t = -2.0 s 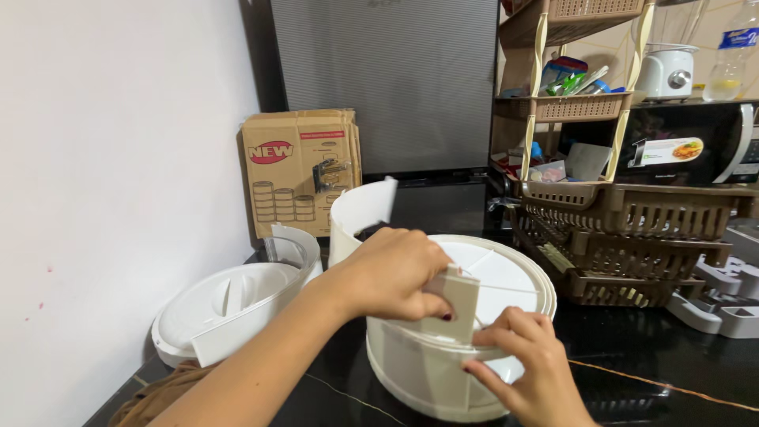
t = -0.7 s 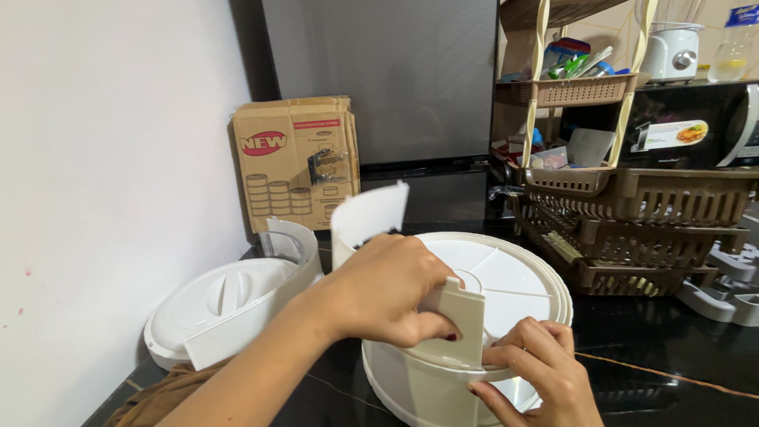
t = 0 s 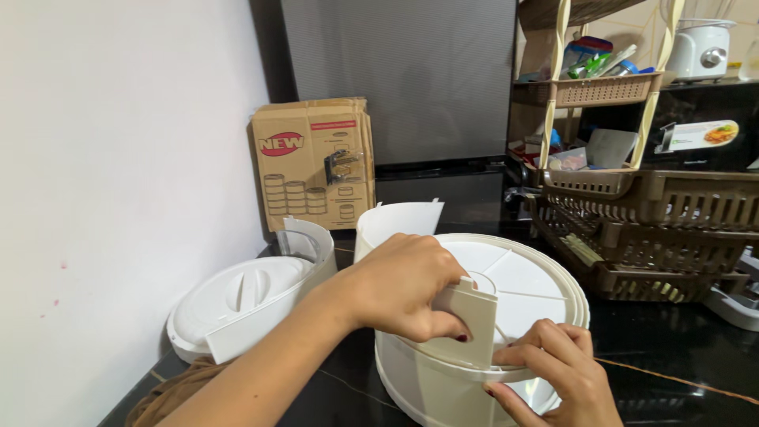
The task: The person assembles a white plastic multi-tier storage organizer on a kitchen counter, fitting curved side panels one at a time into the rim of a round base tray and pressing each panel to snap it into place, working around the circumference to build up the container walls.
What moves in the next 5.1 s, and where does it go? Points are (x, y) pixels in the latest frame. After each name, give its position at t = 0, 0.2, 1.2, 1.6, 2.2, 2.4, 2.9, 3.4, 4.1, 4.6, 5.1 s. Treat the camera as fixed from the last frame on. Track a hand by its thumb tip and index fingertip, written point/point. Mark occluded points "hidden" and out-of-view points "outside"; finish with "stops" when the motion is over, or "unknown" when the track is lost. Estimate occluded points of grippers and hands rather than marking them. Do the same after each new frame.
curved white plastic side panel: (370, 241) (364, 246) (453, 315) (444, 318) (444, 323) (442, 325) (461, 324) (363, 264) (359, 266) (459, 333) (457, 338)
round white organizer base with tray: (504, 326) (502, 326) (476, 380) (469, 385) (471, 387) (472, 386) (475, 382) (457, 373) (456, 377) (465, 394) (470, 394)
left hand: (458, 339)/(448, 311) (458, 337)/(440, 310) (412, 327)/(437, 286) (391, 317)/(431, 283) (392, 316)/(433, 296) (393, 318)/(415, 303) (433, 350)/(435, 302) (475, 325)/(464, 293) (474, 327)/(460, 302) (412, 350)/(429, 307) (412, 344)/(424, 313)
right hand: (492, 391)/(501, 364) (490, 391)/(498, 362) (499, 354)/(508, 357) (502, 357)/(511, 364) (503, 357)/(511, 365) (506, 360)/(509, 363) (504, 359)/(514, 357) (506, 348)/(512, 355) (504, 350)/(511, 350) (525, 362)/(535, 366) (526, 361)/(536, 364)

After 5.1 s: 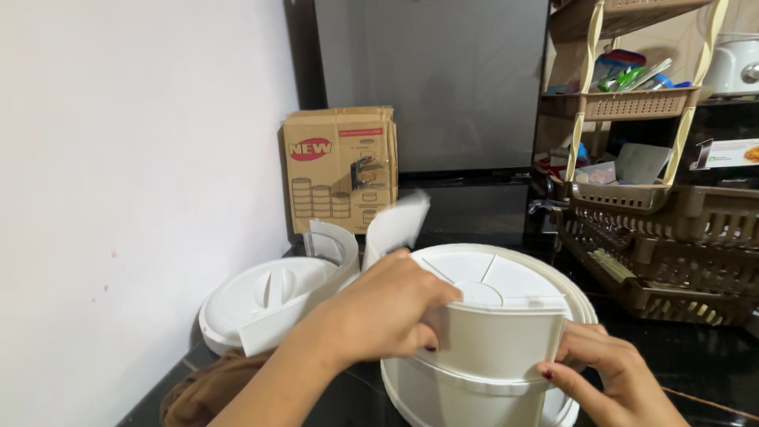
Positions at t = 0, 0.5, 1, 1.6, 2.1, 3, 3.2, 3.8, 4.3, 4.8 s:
curved white plastic side panel: (474, 340) (484, 332) (391, 274) (377, 289) (481, 338) (480, 343) (485, 336) (466, 362) (350, 262) (348, 261)
round white organizer base with tray: (484, 397) (480, 389) (485, 384) (486, 399) (501, 291) (494, 297) (491, 302) (479, 308) (474, 302) (474, 301)
left hand: (432, 342)/(445, 313) (454, 356)/(475, 294) (511, 331)/(508, 294) (516, 342)/(511, 314) (430, 341)/(457, 302) (440, 347)/(468, 308) (439, 351)/(454, 319) (424, 371)/(418, 339) (429, 357)/(406, 361) (434, 355)/(421, 368)
right hand: (541, 369)/(551, 372) (547, 368)/(546, 366) (538, 369)/(549, 369) (526, 372)/(537, 363) (528, 381)/(527, 358) (528, 385)/(529, 365) (520, 399)/(524, 357) (523, 370)/(524, 368) (534, 364)/(540, 375) (542, 356)/(546, 374)

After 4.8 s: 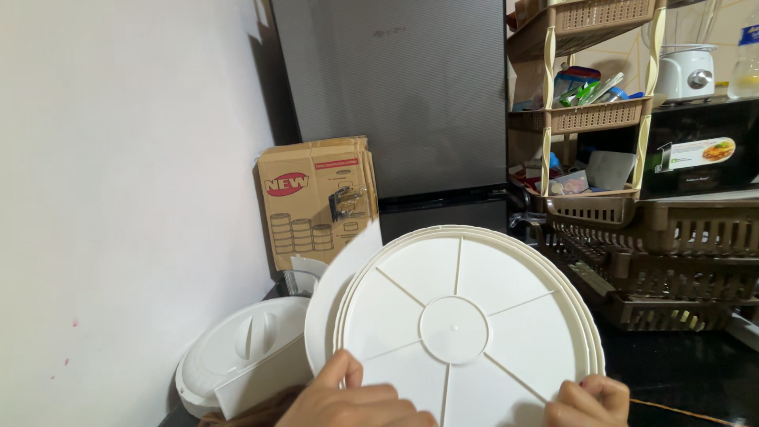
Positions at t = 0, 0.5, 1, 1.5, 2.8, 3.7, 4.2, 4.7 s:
curved white plastic side panel: (323, 320) (482, 417) (493, 368) (481, 367) (490, 374) (454, 292) (484, 339) (408, 349)
round white organizer base with tray: (467, 334) (483, 335) outside outside outside (473, 409) (475, 416) (475, 416)
left hand: (422, 419)/outside outside/(445, 389) (457, 383)/(472, 332) (449, 391)/(470, 346) (457, 401)/(459, 351) (467, 332)/(430, 289) (466, 342)/(470, 301) (348, 260)/(362, 256)
right hand: (544, 389)/(550, 408) (538, 387)/(543, 372) (544, 425)/(537, 386) (551, 406)/(540, 389) (553, 386)/(555, 398) (524, 419)/(523, 387) (552, 338)/(537, 336) (515, 344)/(499, 340)

